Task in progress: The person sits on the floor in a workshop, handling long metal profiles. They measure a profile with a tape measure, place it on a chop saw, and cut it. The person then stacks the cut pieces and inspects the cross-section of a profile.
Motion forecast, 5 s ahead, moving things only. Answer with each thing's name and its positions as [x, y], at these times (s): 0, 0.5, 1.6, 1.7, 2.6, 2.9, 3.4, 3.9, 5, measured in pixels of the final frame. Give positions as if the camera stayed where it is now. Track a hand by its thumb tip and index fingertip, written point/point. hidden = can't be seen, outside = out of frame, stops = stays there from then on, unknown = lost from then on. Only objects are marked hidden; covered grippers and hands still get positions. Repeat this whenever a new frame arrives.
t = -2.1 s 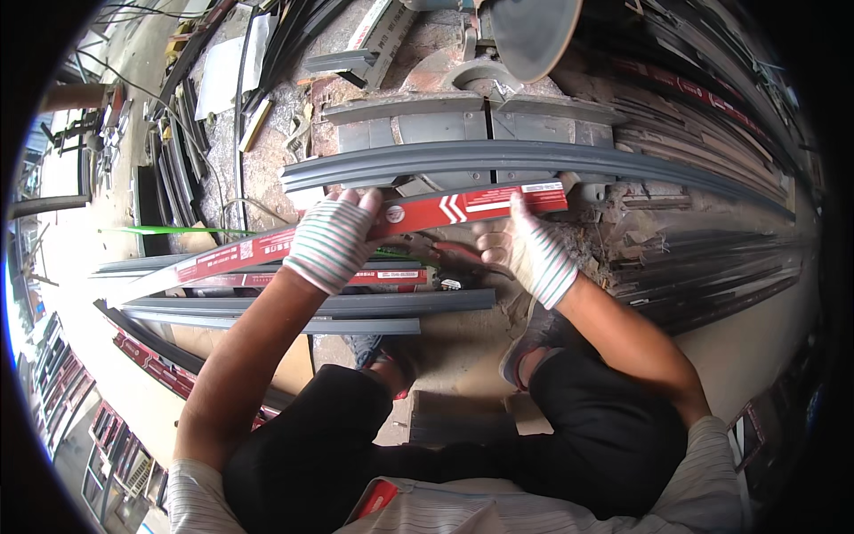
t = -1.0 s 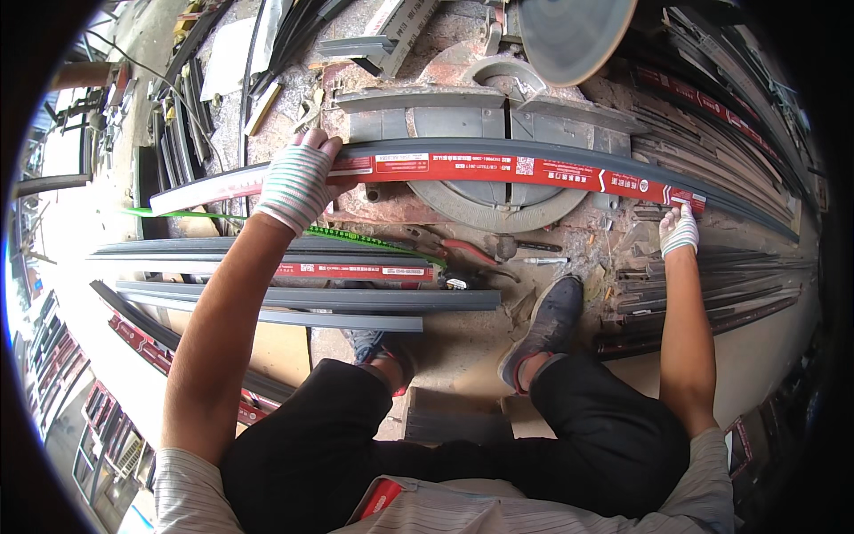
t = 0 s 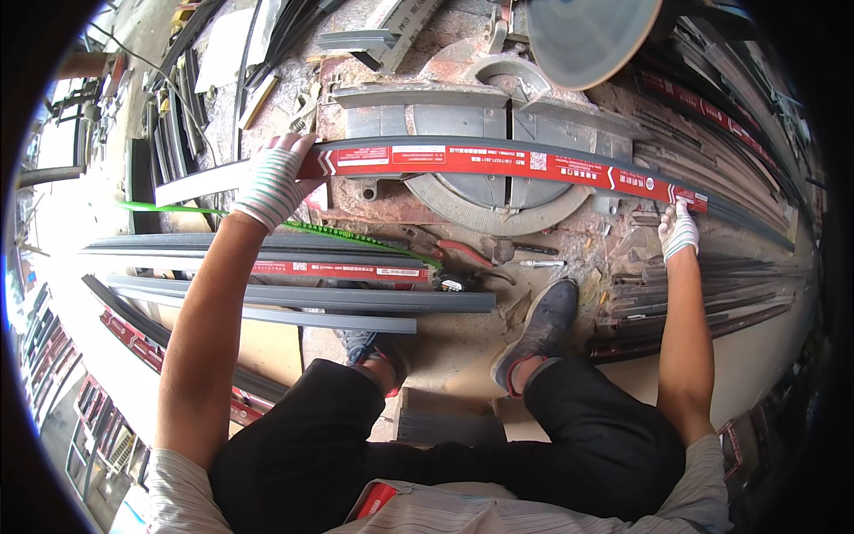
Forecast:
metal profile with red printed film: [460, 160] [487, 161] [523, 163] [523, 163] [476, 157] [481, 156] [460, 153] [453, 153] [406, 231]
long grey metal profile: [560, 150] [560, 150] [560, 150] [560, 150] [560, 150] [548, 139] [540, 129] [549, 125] [553, 163]
left hand: [315, 179]/[313, 135] [315, 177]/[315, 133] [305, 175]/[297, 135] [297, 174]/[289, 130] [307, 182]/[288, 164] [319, 179]/[302, 155] [318, 179]/[304, 161] [314, 176]/[305, 166] [253, 247]/[279, 240]
right hand: [681, 196]/[672, 203] [695, 209]/[686, 210] [662, 190]/[652, 199] [658, 187]/[650, 196] [607, 190]/[618, 166] [535, 188]/[534, 138] [495, 170]/[498, 123] [502, 168]/[501, 124] [520, 230]/[517, 188]

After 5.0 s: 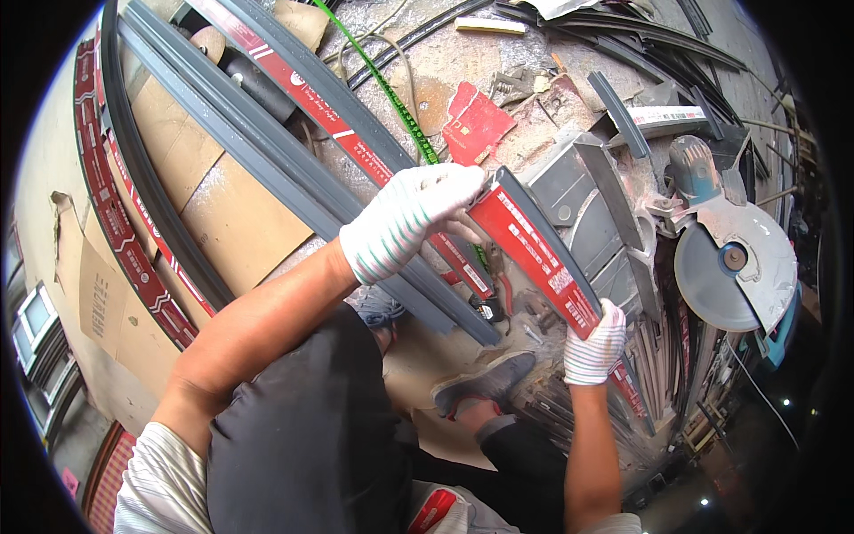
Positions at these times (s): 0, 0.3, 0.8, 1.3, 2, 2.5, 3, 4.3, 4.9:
metal profile with red printed film: [558, 280] [568, 295] [570, 299] [567, 298] stops
long grey metal profile: [571, 267] [593, 283] [595, 287] [592, 286] stops
left hand: [474, 178]/[488, 195] [492, 187]/[504, 208] [500, 203]/[506, 218] [498, 207]/[510, 218] [508, 207]/[500, 225] [503, 208]/[502, 225] [500, 213]/[541, 211] [501, 189]/[551, 208] [496, 189]/[547, 212]
right hand: [573, 318]/[602, 299] [586, 330]/[617, 321] [587, 338]/[620, 322] [584, 333]/[616, 323] [579, 337]/[615, 323] [577, 340]/[613, 322] [577, 343]/[612, 321] [568, 360]/[615, 322] [570, 360]/[613, 325]

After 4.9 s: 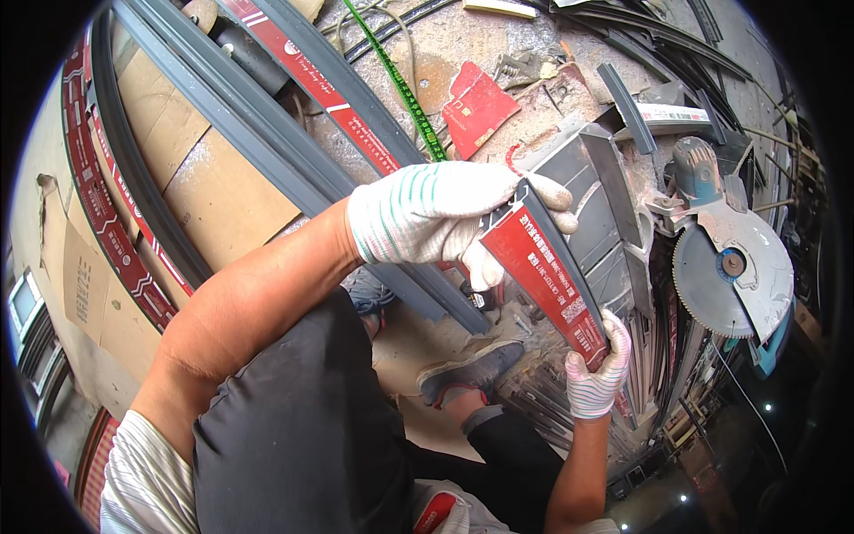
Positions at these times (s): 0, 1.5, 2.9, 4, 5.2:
metal profile with red printed film: [562, 294] [558, 285] [560, 255] [545, 201] [534, 142]
long grey metal profile: [579, 280] [573, 275] [602, 290] [611, 293] [619, 298]
left hand: [507, 174]/[555, 202] [515, 185]/[543, 186] [475, 168]/[518, 130] [454, 72]/[487, 64] [520, 118]/[542, 113]
right hand: [564, 354]/[610, 321] [574, 319]/[596, 298] [515, 184]/[522, 174] [565, 227]/[574, 218] [553, 164]/[560, 157]

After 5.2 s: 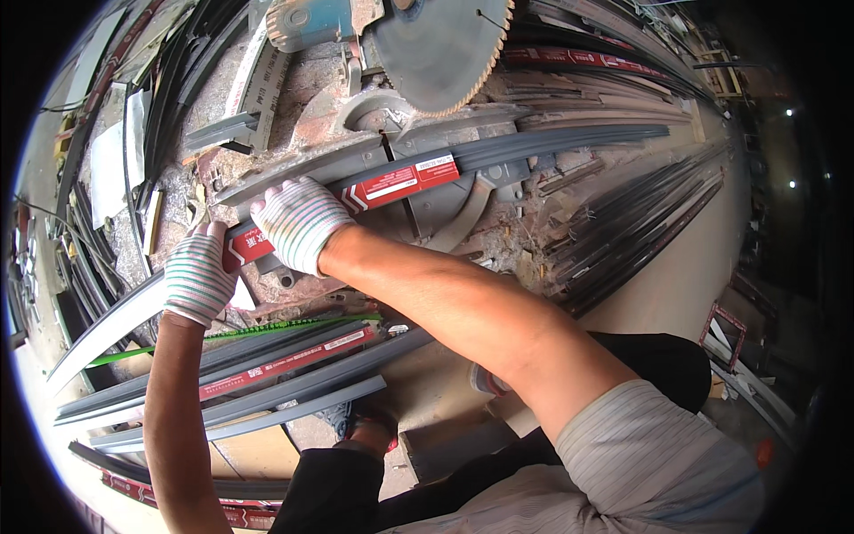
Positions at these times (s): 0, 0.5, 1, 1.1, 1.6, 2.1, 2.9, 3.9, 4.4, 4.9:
metal profile with red printed film: [247, 246] [233, 244] [220, 235] [220, 237] [217, 239] [215, 239] [189, 253] [203, 242] stops
long grey metal profile: [480, 152] [441, 149] [426, 148] [425, 148] [423, 150] [423, 152] [420, 151] [435, 148] [377, 150] [373, 152]
chop saw head with blade and teal handle: [434, 40] [434, 40] [434, 40] [434, 40] [434, 40] [434, 40] [434, 40] [480, 88] [498, 109] [484, 137]
left hand: [225, 255]/[223, 232] [202, 257]/[202, 241] [192, 253]/[191, 241] [192, 253]/[189, 241] [189, 253]/[188, 237] [187, 253]/[187, 237] [238, 219]/[228, 227] [233, 222]/[228, 219] stops
right hand: [271, 228]/[271, 211] [297, 260]/[301, 238] [368, 176]/[361, 203] stops

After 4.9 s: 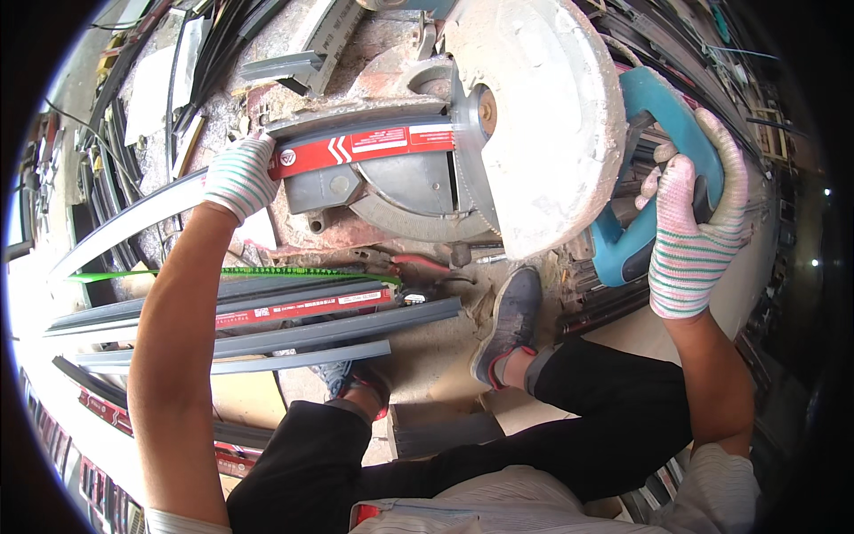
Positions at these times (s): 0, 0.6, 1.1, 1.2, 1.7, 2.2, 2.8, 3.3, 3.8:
right hand: [676, 159]/[692, 112] [670, 167]/[692, 124] [664, 172]/[690, 131] [665, 174]/[691, 133] [677, 154]/[694, 108] [674, 160]/[694, 112] [663, 172]/[689, 131] [655, 178]/[688, 138] [644, 192]/[681, 150]

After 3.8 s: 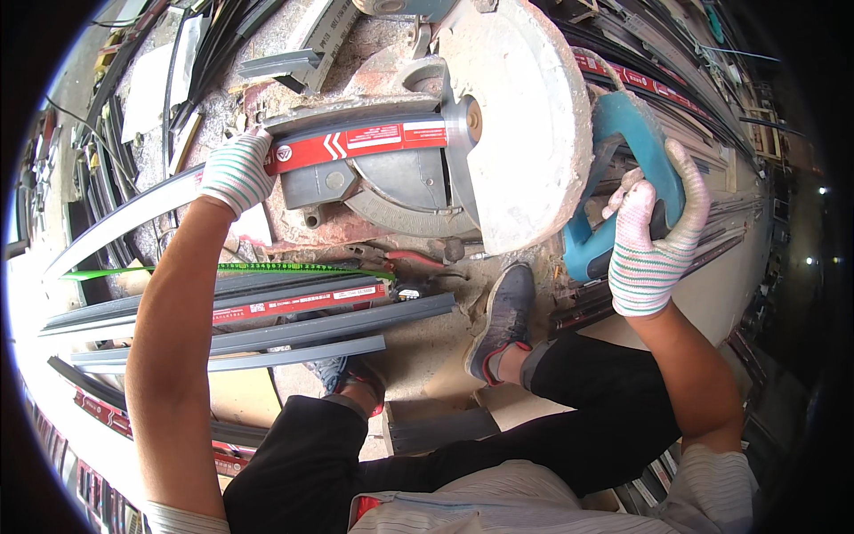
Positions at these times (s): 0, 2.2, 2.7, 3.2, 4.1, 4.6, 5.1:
metal profile with red printed film: [240, 167] [217, 274] [238, 354] [233, 384] [244, 390] [277, 361] [304, 357]
long grey metal profile: [427, 116] [597, 148] [620, 160] [589, 142] [591, 191] [625, 220] [626, 231]
chop saw head with blade and teal handle: [524, 128] hidden outside stops
left hand: [269, 154]/[261, 154] [233, 265]/[234, 258] [260, 351]/[253, 343] [259, 380]/[256, 366] [265, 385]/[267, 362] [247, 362]/[243, 345] [256, 341]/[250, 325]

